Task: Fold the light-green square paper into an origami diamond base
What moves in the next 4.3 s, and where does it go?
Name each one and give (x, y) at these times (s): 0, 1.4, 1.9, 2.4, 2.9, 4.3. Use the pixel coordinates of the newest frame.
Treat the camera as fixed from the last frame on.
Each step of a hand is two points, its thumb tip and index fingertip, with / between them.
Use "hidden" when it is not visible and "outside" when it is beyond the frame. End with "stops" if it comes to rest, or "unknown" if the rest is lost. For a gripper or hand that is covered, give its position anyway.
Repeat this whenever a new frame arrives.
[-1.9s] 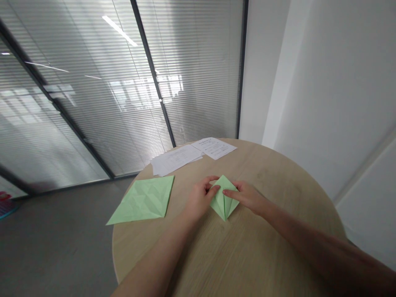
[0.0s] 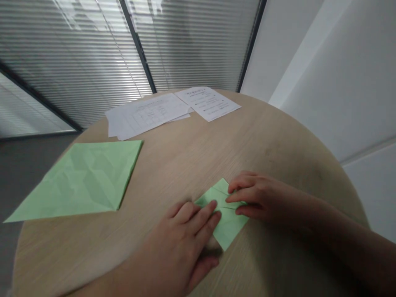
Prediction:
small folded light-green origami paper: (223, 214) (219, 215) (225, 225) (216, 214) (220, 208) (227, 212)
left hand: (220, 257)/(224, 219) (212, 253)/(220, 224) (217, 265)/(231, 239) (221, 261)/(224, 225) (221, 269)/(239, 254) (202, 228)/(221, 227)
right hand: (238, 208)/(230, 207) (236, 201)/(232, 201) (237, 198)/(231, 202) (240, 222)/(239, 228) (235, 211)/(225, 209) (237, 207)/(244, 212)

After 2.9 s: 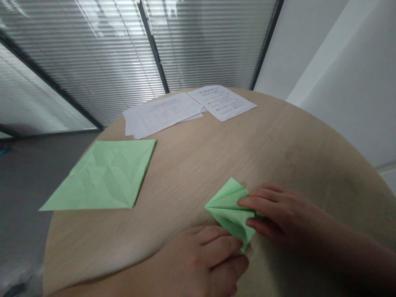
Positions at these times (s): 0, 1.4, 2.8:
small folded light-green origami paper: (235, 213) (242, 217) (242, 215)
left hand: (238, 280)/(257, 265) (215, 232)/(235, 233) (212, 232)/(238, 235)
right hand: (250, 217)/(240, 214) (252, 212)/(260, 218) (259, 200)/(255, 206)

